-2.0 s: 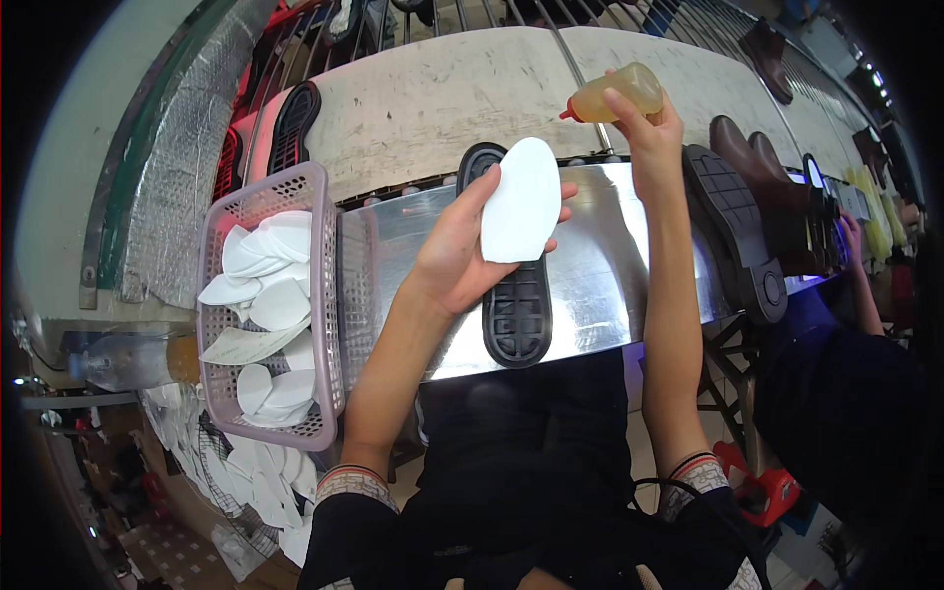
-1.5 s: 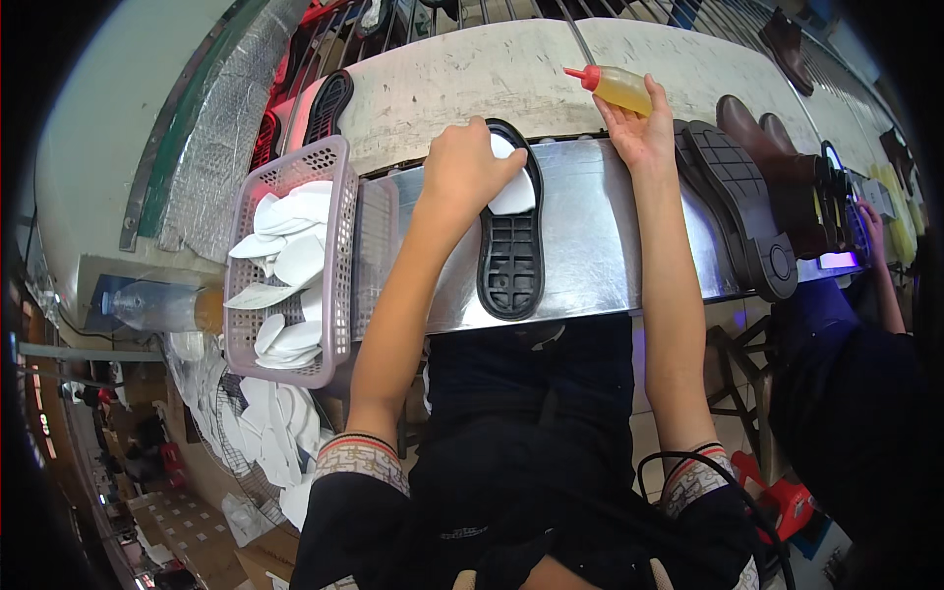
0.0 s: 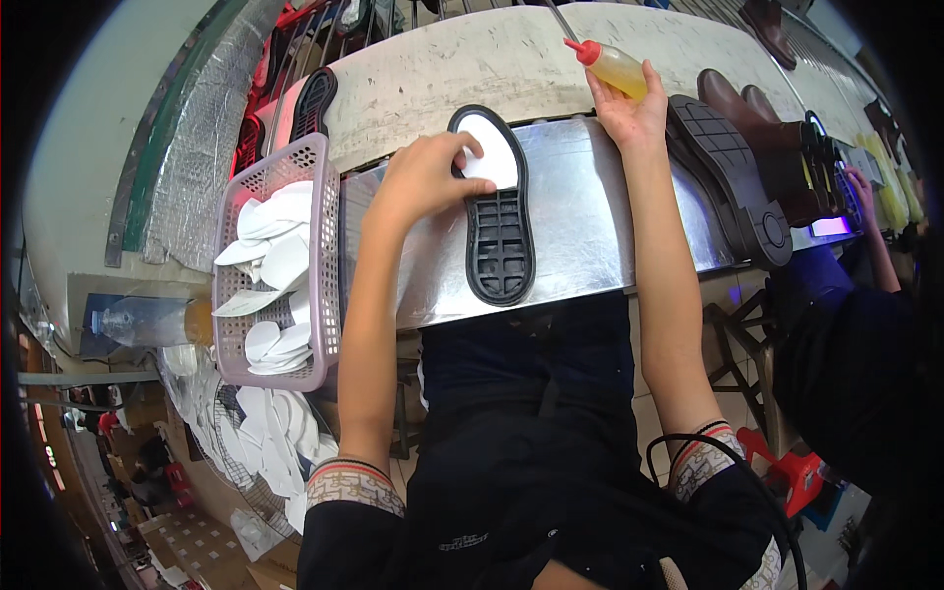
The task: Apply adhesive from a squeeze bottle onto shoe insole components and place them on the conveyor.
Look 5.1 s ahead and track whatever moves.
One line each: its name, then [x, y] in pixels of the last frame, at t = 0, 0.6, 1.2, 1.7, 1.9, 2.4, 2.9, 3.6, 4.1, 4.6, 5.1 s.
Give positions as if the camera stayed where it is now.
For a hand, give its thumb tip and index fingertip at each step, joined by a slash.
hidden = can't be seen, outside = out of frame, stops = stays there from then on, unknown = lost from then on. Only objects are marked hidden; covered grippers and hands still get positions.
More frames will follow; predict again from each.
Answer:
glue squeeze bottle with red cap: [615, 68] [611, 76] [606, 85] [612, 90] [601, 96] [606, 86] [603, 159] [612, 146] stops
black rubber shoe sole: [496, 206] [494, 197] [494, 197] [504, 29] outside outside stops
white forefoot insole pad: [490, 152] [483, 154] [485, 155] [497, 12] outside outside stops
black rubber shoe sole: [313, 106] [313, 106] [313, 106] [313, 106] [313, 106] [313, 106] [313, 106] [313, 106] [313, 106] [381, 37] [488, 214]
left hand: [487, 183]/[469, 160] [549, 241]/[506, 201] [551, 282]/[523, 225] [539, 67]/[529, 47] [536, 16]/[519, 5] [500, 21]/[502, 36] [475, 91]/[484, 100] [475, 85]/[479, 74] [529, 99]/[512, 78] [488, 86]/[490, 83] [260, 206]/[261, 205]

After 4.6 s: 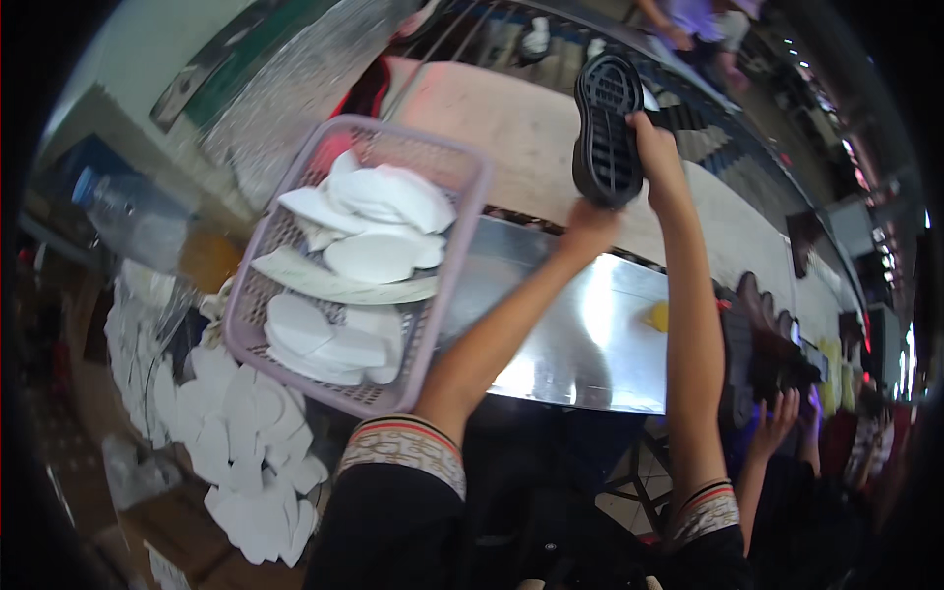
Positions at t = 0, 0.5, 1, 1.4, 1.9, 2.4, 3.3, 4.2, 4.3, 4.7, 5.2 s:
glue squeeze bottle with red cap: [659, 316] [659, 316] [659, 316] [659, 316] [659, 316] [683, 237] [677, 247] [666, 231] [667, 228] [667, 222] [654, 227]
black rubber shoe sole: [608, 130] [606, 331] stops
white forefoot insole pad: hidden hidden [334, 236] [614, 277] [601, 278] [580, 221] [614, 275] [614, 269] [614, 273] [607, 275] [587, 277]
left hand: [614, 207]/[613, 202] [441, 204]/[424, 195] [336, 233]/[304, 218] [608, 296]/[612, 268] [601, 281]/[607, 253] [586, 197]/[601, 211] [613, 237]/[647, 248] [645, 262]/[622, 226] [642, 276]/[623, 238] [621, 289]/[612, 249] [572, 306]/[597, 255]
right hand: [623, 119]/[613, 138] [613, 336]/[612, 356] [637, 405]/[628, 400] [704, 406]/[648, 370] [691, 330]/[649, 311] [699, 236]/[678, 220] [659, 260]/[679, 227] [691, 222]/[660, 217] [690, 221]/[658, 216] [690, 218]/[661, 210] [678, 224]/[660, 215]

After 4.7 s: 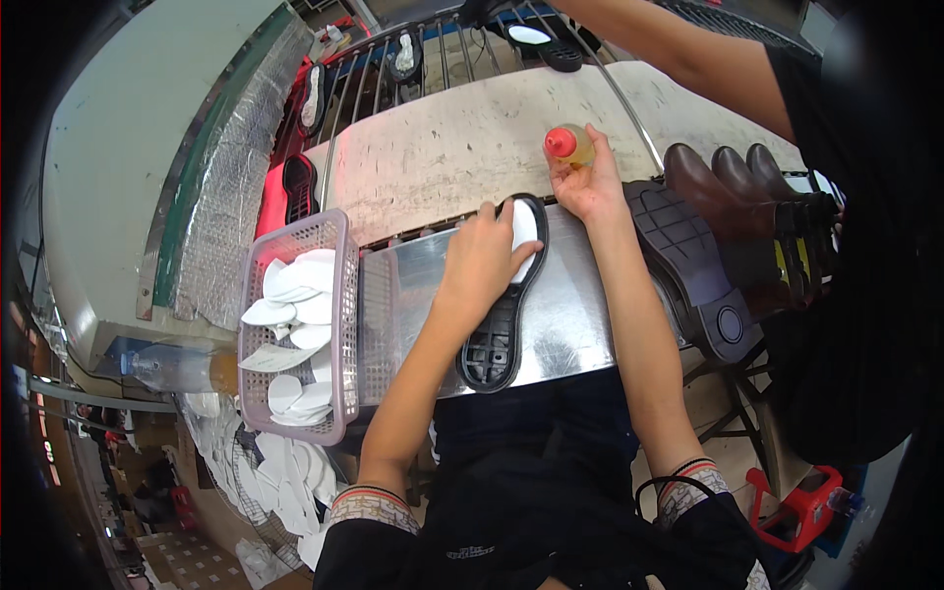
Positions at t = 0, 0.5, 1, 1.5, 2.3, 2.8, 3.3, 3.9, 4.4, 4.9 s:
glue squeeze bottle with red cap: [569, 146] [571, 159] [577, 153] [587, 158] [561, 163] [574, 155] [569, 157] [530, 154] [503, 179] [503, 179]
black rubber shoe sole: [503, 298] [503, 298] [503, 298] [505, 297] [424, 135] stops
white forefoot insole pad: [522, 239] [515, 252] [509, 248] [513, 246] [419, 113] stops
black rubber shoe sole: [299, 187] [299, 187] [299, 187] [299, 187] [299, 187] [312, 181] [449, 277] [437, 310] stops
left hand: [534, 247]/[506, 214] [502, 287]/[499, 227] [496, 271]/[504, 232] [535, 387]/[515, 330] [373, 133]/[355, 136] [332, 181]/[313, 188] [444, 355]/[428, 307] [476, 390]/[449, 341] [321, 412]/[312, 398] [277, 328]/[268, 311]
right hand: [589, 125]/[563, 138] [588, 139]/[564, 143] [597, 134]/[564, 132] [603, 144]/[575, 144] [611, 152]/[572, 155] [604, 152]/[560, 156] [581, 153]/[536, 154] [557, 164]/[534, 166] [572, 152]/[586, 146] [526, 152]/[551, 137]

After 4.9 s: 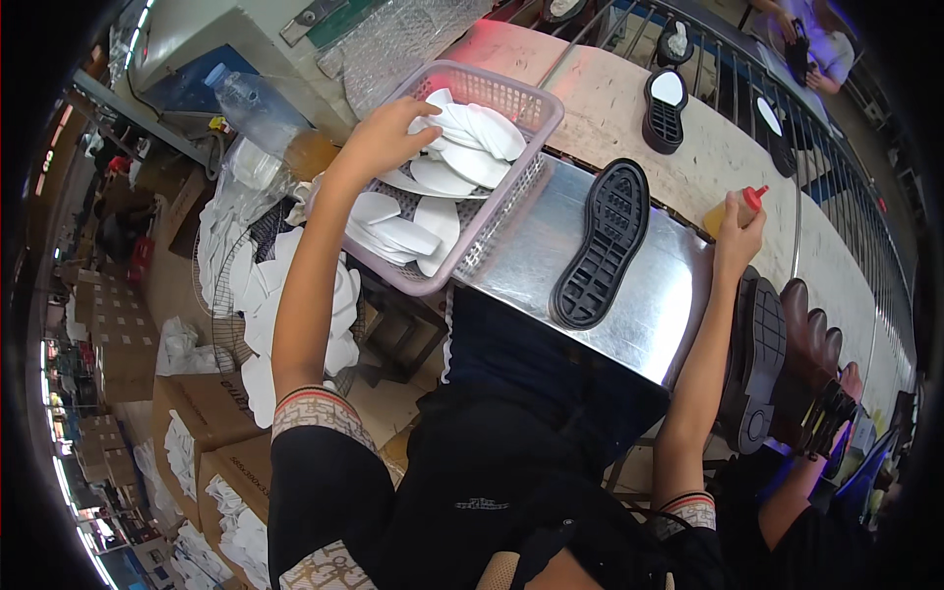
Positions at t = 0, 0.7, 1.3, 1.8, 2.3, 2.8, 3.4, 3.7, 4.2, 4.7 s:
glue squeeze bottle with red cap: [733, 212] [733, 212] [733, 212] [734, 200] [728, 197] [712, 169] [699, 170] [714, 170] [715, 192] [722, 215]
white forefoot insole pad: hidden hidden [483, 114] [609, 190] [636, 156] [637, 135] [635, 144] [622, 148] [637, 188] [659, 217]
left hand: [437, 131]/[435, 111] [503, 126]/[476, 110] [482, 103]/[470, 85] [608, 180]/[598, 166] [642, 158]/[647, 144] [630, 131]/[648, 123] [629, 133]/[658, 120] [621, 122]/[644, 118] [641, 148]/[669, 175] [666, 177]/[692, 206]
right hand: [736, 195]/[752, 200] [722, 190]/[749, 187] [720, 194]/[748, 182] [710, 189]/[737, 183] [707, 210]/[736, 191] [742, 189]/[733, 172] [713, 193]/[730, 167] [721, 197]/[735, 167] [713, 235]/[728, 202] [725, 262]/[737, 243]

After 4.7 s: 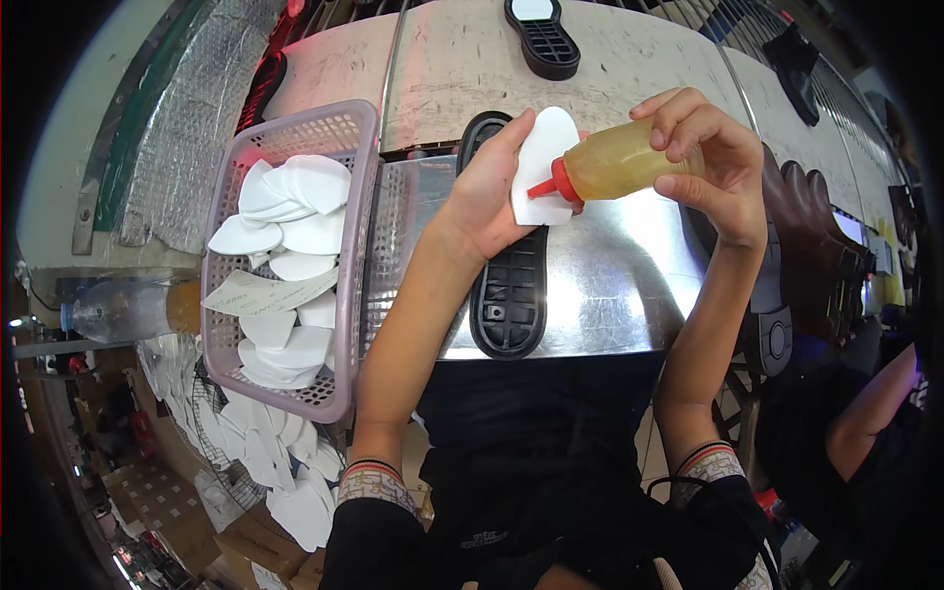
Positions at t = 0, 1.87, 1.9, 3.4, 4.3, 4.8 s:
glue squeeze bottle with red cap: [622, 161] [680, 99] [680, 99] [673, 102] [659, 95] [648, 95]
black rubber shoe sole: [509, 242] [509, 242] [509, 242] [509, 242] [513, 210] [469, 47]
white forefoot insole pad: [546, 167] [505, 178] [505, 178] [494, 188] [526, 164] [464, 15]
left hand: [529, 114]/[580, 129] [510, 162]/[476, 129] [507, 165]/[476, 129] [466, 216]/[465, 143] [521, 315]/[470, 243] [477, 68]/[448, 71]
right hand: [658, 193]/[664, 159] [671, 107]/[642, 91] [671, 107]/[642, 92] [644, 111]/[617, 93] [629, 109]/[608, 93] [619, 102]/[598, 92]

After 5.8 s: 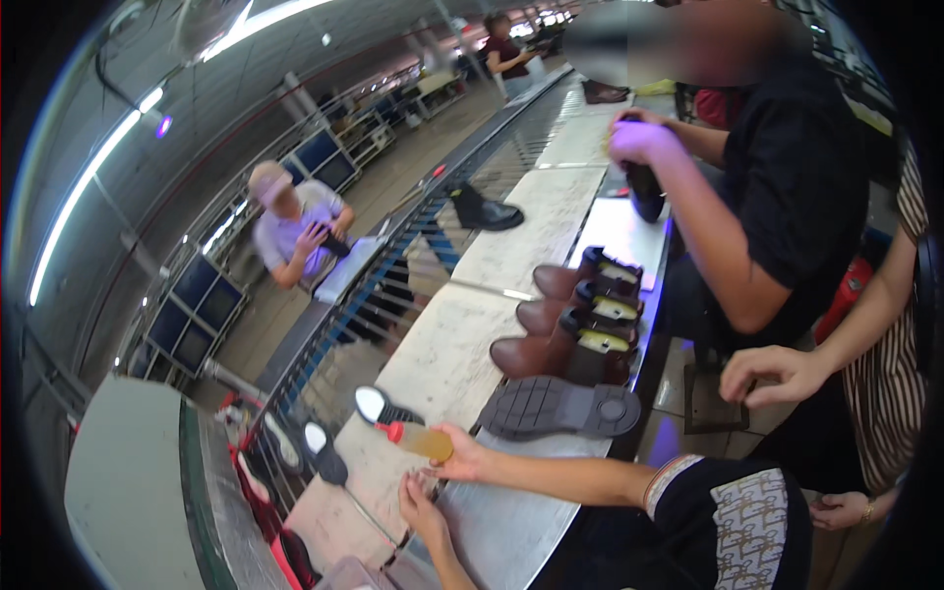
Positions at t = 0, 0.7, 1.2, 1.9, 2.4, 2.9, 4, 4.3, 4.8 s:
glue squeeze bottle with red cap: [422, 441] [426, 449] [428, 453] [440, 431] [427, 448] [421, 460] [429, 453] stops
left hand: [404, 480]/[403, 472] [411, 480]/[418, 471] [402, 482]/[419, 480] [420, 474]/[421, 459] [411, 479]/[424, 474] [400, 485]/[421, 484] [391, 490]/[396, 491] [396, 487]/[405, 489] [397, 487]/[411, 484]
right hand: [432, 428]/[421, 439] [439, 433]/[415, 449] [438, 440]/[415, 461] [447, 422]/[421, 442] [434, 437]/[410, 454] [428, 446]/[403, 460] [429, 445]/[414, 462] [433, 446]/[416, 463] [431, 455]/[417, 466]

